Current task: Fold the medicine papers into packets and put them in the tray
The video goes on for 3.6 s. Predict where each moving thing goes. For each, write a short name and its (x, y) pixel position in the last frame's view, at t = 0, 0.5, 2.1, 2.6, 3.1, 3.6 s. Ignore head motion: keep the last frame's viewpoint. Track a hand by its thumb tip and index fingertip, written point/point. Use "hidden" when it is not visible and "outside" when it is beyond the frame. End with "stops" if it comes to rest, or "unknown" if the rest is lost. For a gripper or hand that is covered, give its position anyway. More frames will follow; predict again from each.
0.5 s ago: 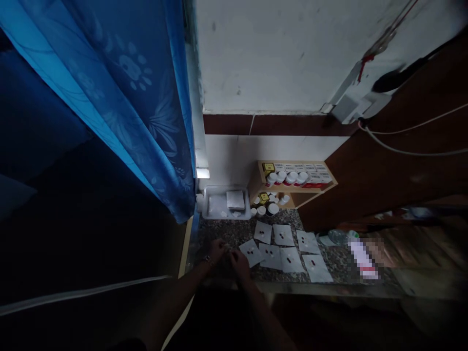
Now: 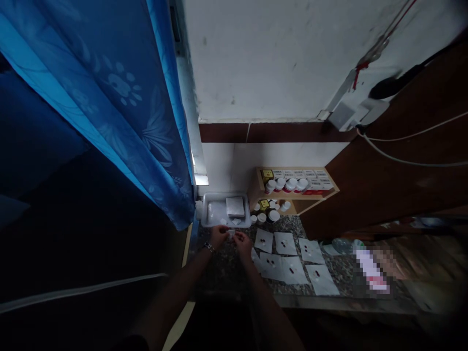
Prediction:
small folded white paper packet: (231, 233) hidden (224, 221) stops
white medicine paper with pills: (255, 260) (255, 260) (223, 262) (222, 260) (224, 263) (225, 263)
right hand: (234, 233)/(234, 233) (241, 241)/(239, 240) (226, 269)/(222, 262) (222, 271)/(218, 267) (231, 273)/(225, 265) (235, 275)/(229, 269)

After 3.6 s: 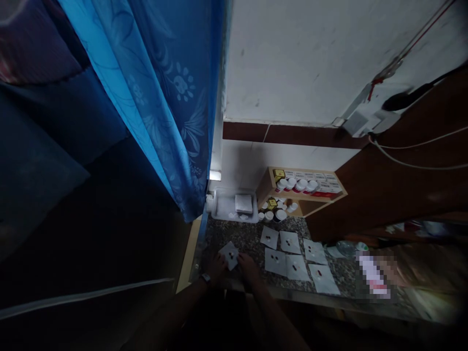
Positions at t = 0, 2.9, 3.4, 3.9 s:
left hand: (227, 272)/(230, 267) (224, 252)/(226, 254) unknown
right hand: (241, 265)/(235, 259) (236, 253)/(236, 255) stops

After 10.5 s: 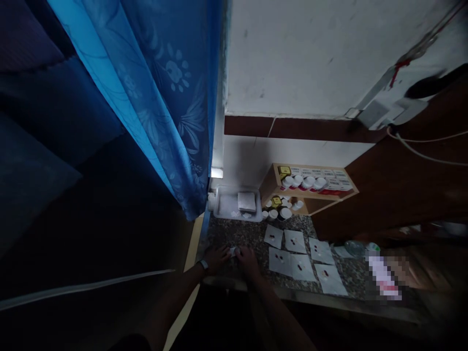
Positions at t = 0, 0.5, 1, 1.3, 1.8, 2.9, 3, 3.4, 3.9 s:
left hand: (223, 264)/(232, 258) (224, 258)/(228, 254) (227, 252)/(229, 254) (228, 251)/(229, 253) (227, 251)/(230, 249) (227, 251)/(230, 246) (229, 251)/(231, 247) (233, 268)/(236, 252) (232, 270)/(235, 252)

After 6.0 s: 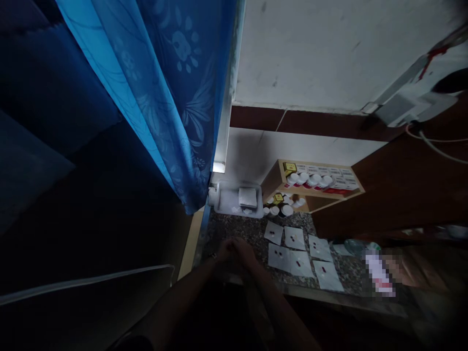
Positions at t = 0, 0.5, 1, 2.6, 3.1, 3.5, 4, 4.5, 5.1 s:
right hand: (233, 249)/(229, 246) (232, 249)/(228, 246) (235, 244)/(236, 235) (231, 248)/(231, 249) (233, 248)/(235, 251) (239, 248)/(237, 246) (238, 247)/(238, 248) (241, 251)/(238, 250) (236, 252)/(233, 252)

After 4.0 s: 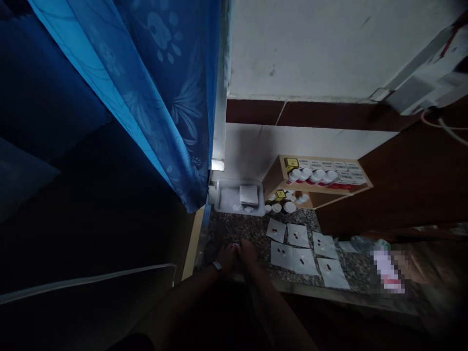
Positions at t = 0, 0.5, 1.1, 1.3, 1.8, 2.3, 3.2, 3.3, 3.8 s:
left hand: (236, 258)/(240, 251) (232, 254)/(238, 249) (228, 254)/(238, 249) (231, 250)/(235, 247) (234, 246)/(235, 246) stops

